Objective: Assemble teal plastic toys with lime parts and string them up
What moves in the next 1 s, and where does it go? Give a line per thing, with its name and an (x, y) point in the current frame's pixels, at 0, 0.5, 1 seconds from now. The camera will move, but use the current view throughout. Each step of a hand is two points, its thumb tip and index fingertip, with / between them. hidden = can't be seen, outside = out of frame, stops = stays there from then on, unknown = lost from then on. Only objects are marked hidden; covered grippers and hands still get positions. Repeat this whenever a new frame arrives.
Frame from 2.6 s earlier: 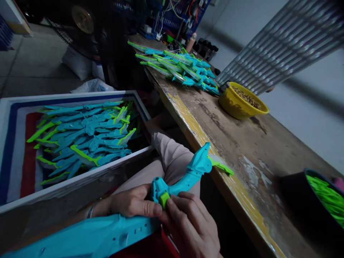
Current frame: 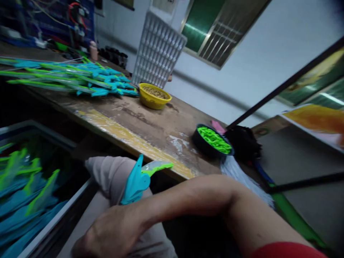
teal toy bow with lime tips: (132, 191) (128, 212) (124, 231)
right hand: outside (154, 200)/(150, 189) (223, 175)/(226, 177)

